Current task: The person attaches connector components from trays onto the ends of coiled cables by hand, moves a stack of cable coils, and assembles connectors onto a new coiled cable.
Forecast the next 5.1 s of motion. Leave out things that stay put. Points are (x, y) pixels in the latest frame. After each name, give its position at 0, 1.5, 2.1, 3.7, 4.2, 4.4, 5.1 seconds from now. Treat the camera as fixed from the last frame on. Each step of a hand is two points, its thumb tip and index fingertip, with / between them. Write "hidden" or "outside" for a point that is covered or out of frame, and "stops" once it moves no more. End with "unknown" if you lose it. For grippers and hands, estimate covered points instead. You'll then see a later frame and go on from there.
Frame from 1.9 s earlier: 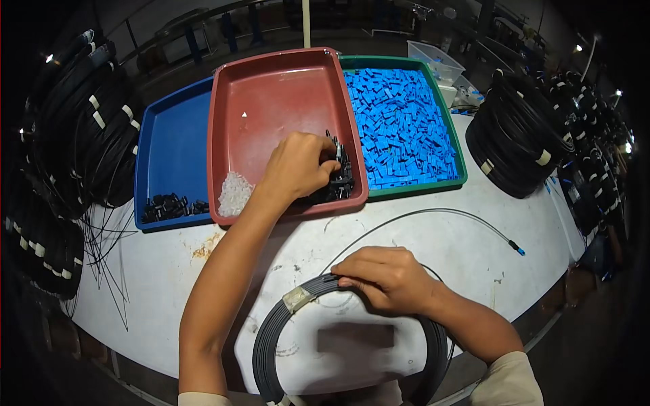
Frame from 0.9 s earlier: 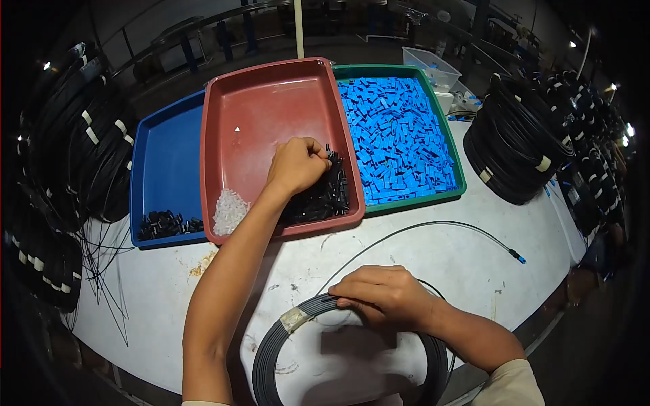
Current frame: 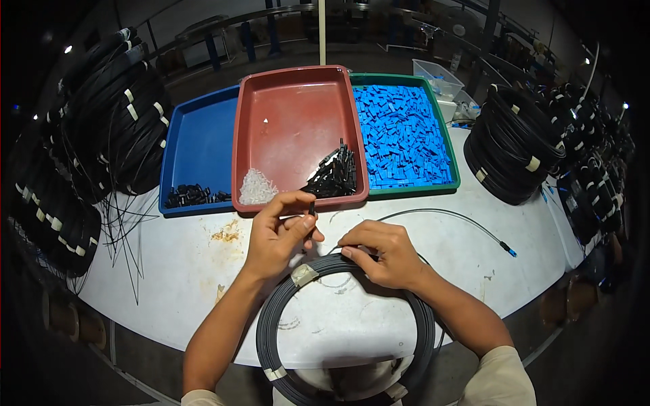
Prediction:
coiled black cable: (345, 330) (343, 332) (359, 329) (365, 325) (351, 325) (343, 329) (344, 330)
black connector body: (312, 210) (328, 240) (315, 250) (317, 252) (340, 247) stops
left hand: (311, 218)/(312, 199) (329, 248)/(324, 238) (319, 258)/(313, 244) (311, 254)/(309, 248) (332, 255)/(330, 244) (335, 255)/(334, 241) (332, 257)/(333, 251)

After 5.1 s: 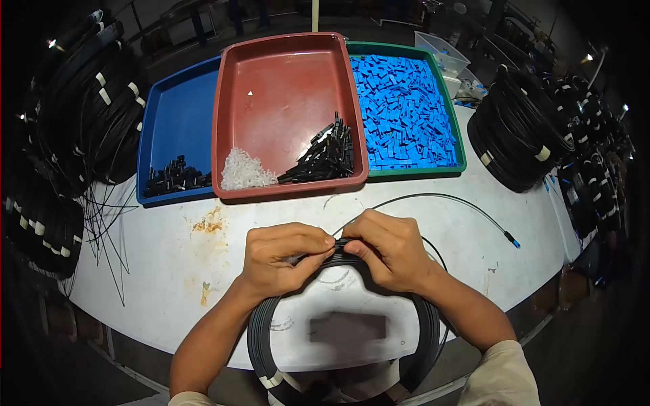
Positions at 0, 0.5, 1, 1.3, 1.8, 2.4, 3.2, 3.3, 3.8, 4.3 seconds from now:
left hand: (327, 250)/(329, 244) (328, 252)/(330, 244) (328, 250)/(330, 240) (328, 253)/(331, 244) (328, 253)/(333, 243) (317, 239)/(315, 213) (322, 240)/(311, 203) (308, 225)/(297, 196) (242, 157)/(242, 145) (237, 160)/(248, 154)
right hand: (347, 247)/(349, 237) (348, 245)/(350, 237) (347, 242)/(350, 234) (348, 247)/(351, 238) (348, 247)/(350, 239) (365, 247)/(346, 236) (358, 245)/(337, 232) stops

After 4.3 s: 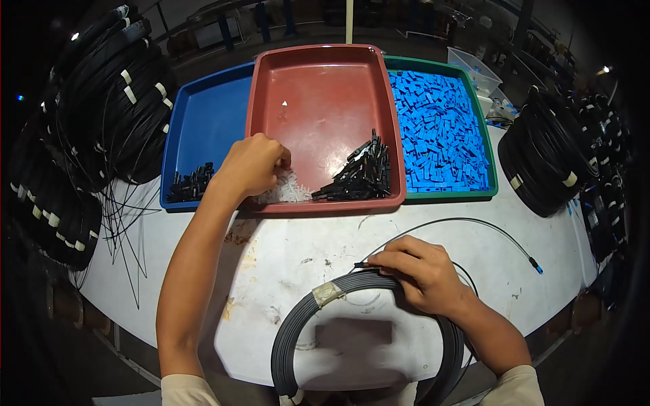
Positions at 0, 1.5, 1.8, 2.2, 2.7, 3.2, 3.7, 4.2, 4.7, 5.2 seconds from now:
black connector body: (364, 265) (381, 237) (383, 237) (385, 238) (387, 240) (390, 242) (381, 258) (381, 258) (386, 254) (385, 252)
small clear dust cap: hidden (366, 233) (370, 234) (374, 236) (376, 239) (373, 245) (364, 263) (364, 263) hidden hidden
left hand: (269, 172)/(281, 166) (352, 235)/(356, 221) (356, 238)/(358, 226) (361, 241)/(364, 229) (366, 244)/(370, 232) (365, 251)/(370, 235) (362, 266)/(367, 255) (356, 262)/(367, 258) (360, 256)/(373, 255) (361, 255)/(372, 251)
right hand: (392, 271)/(373, 259) (402, 246)/(392, 234) (404, 246)/(392, 234) (413, 252)/(396, 236) (410, 247)/(398, 239) (405, 240)/(409, 227) (400, 252)/(402, 246) stops

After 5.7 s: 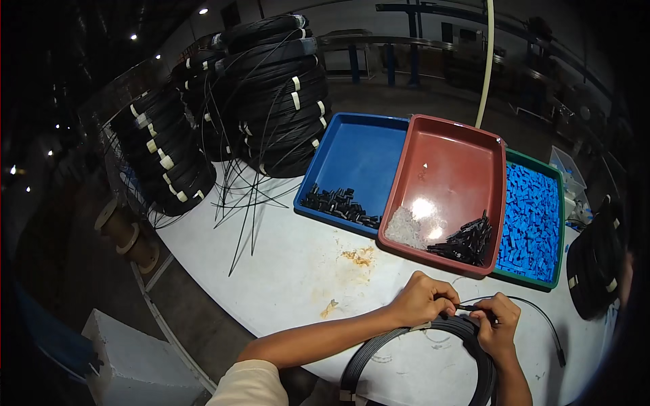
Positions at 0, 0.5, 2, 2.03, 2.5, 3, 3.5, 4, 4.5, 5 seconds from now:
coiled black cable: (418, 378) (419, 377) (431, 374) (432, 374) (435, 374) (432, 374) (422, 378) stops
black connector body: (465, 308) (465, 306) (445, 300) (446, 300) (446, 301) (446, 301) (452, 297) (462, 296) stops
small clear dust cap: hidden hidden (436, 296) (437, 296) (437, 296) (437, 296) (443, 292) (453, 289) hidden hidden
blue connector housing: hidden hidden hidden hidden hidden (528, 241) (468, 246) (436, 283) hidden hidden
left hand: (447, 303)/(455, 303) (447, 303)/(456, 302) (516, 253)/(524, 253) (516, 251)/(524, 251) (520, 247)/(524, 244) (526, 246)/(536, 236) (476, 255)/(471, 244) (445, 289)/(446, 283) (451, 297)/(452, 288) (454, 296)/(455, 290)
right hand: (475, 311)/(479, 309) (476, 309)/(480, 308) (456, 308)/(459, 308) (456, 308)/(459, 308) (457, 309)/(460, 309) (457, 309)/(460, 306) (464, 306)/(465, 304) (469, 306)/(473, 298) (468, 312)/(469, 298) (468, 315)/(468, 300)

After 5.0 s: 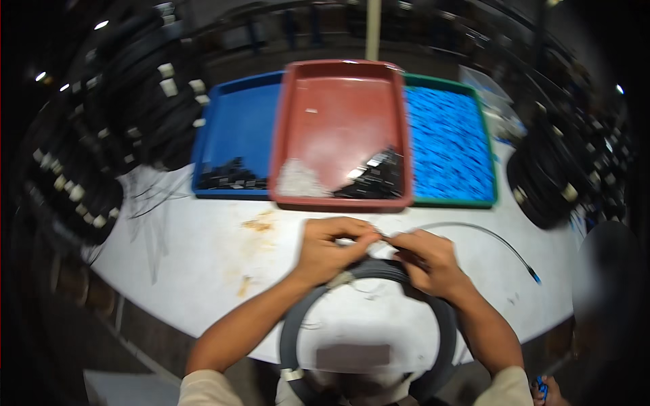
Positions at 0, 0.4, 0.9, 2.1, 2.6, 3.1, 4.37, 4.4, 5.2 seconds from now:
blue connector housing: hidden hidden hidden hidden hidden hidden (351, 230) (353, 232) (366, 243)
left hand: (373, 240)/(372, 233) (383, 241)/(382, 235) (383, 238)/(383, 235) (367, 244)/(365, 236) (366, 242)/(364, 238) (366, 242)/(363, 236) (361, 243)/(351, 222) (361, 242)/(352, 224) (372, 256)/(364, 237)
right hand: (399, 256)/(390, 240) (402, 256)/(400, 245) (404, 254)/(402, 243) (393, 260)/(387, 242) (396, 258)/(386, 242) (395, 258)/(386, 241) (407, 240)/(408, 229) (406, 240)/(407, 230) (397, 249)/(398, 237)

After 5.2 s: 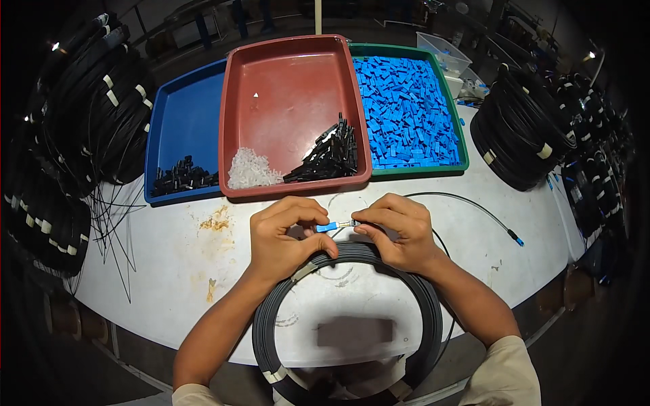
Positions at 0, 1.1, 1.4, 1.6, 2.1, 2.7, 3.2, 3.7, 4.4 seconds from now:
left hand: (335, 240)/(323, 221) (332, 240)/(323, 198) (337, 244)/(334, 208) (337, 244)/(336, 207) (337, 243)/(338, 209) (335, 243)/(335, 212) (332, 242)/(333, 220) (338, 242)/(338, 223) (338, 240)/(340, 230)
right hand: (360, 229)/(359, 217) (361, 229)/(363, 221) (362, 235)/(361, 225) (365, 235)/(361, 226) (367, 235)/(360, 226) (370, 233)/(364, 226) (370, 237)/(362, 229) (372, 237)/(365, 230) (358, 240)/(359, 227)

